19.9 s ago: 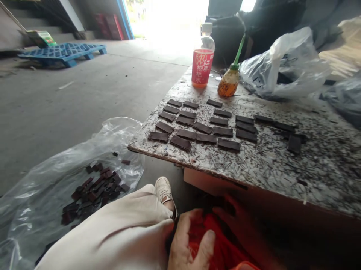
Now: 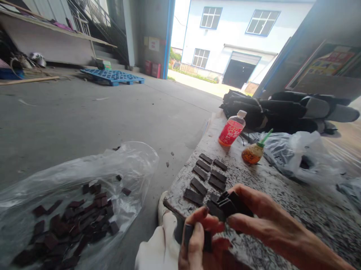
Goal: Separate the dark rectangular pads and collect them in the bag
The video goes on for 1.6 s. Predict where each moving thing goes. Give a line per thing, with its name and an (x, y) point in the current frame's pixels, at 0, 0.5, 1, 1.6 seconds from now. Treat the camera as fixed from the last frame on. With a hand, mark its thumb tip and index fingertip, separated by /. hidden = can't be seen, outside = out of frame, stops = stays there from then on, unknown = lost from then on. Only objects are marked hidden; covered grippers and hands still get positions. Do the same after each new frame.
stack of dark rectangular pads: (231, 206) outside hidden hidden
right hand: (234, 223)/(230, 217) (242, 221)/(231, 212) (254, 239)/(228, 215) (232, 239)/(227, 219)

